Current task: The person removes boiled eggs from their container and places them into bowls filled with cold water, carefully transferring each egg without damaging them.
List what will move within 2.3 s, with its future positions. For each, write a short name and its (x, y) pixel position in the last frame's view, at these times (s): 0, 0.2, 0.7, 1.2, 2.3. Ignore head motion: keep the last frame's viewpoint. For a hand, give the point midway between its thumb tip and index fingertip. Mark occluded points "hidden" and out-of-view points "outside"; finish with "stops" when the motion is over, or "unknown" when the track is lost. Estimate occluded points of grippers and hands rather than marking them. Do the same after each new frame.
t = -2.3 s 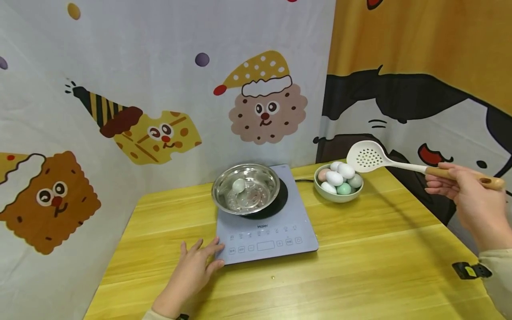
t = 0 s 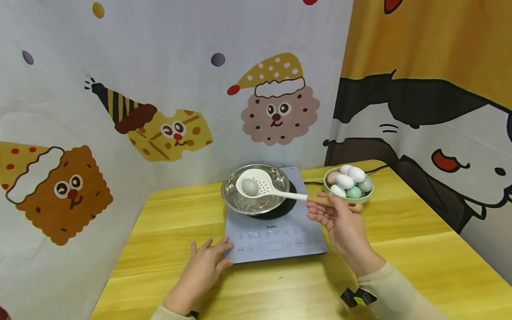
white slotted spoon with wooden handle: (290, 195) (308, 190) (339, 198) (342, 203) (395, 181)
pale grey-green egg: (250, 187) (266, 176) (321, 173) (324, 175) (331, 178)
right hand: (325, 193) (345, 192) (373, 206) (384, 221) (433, 195)

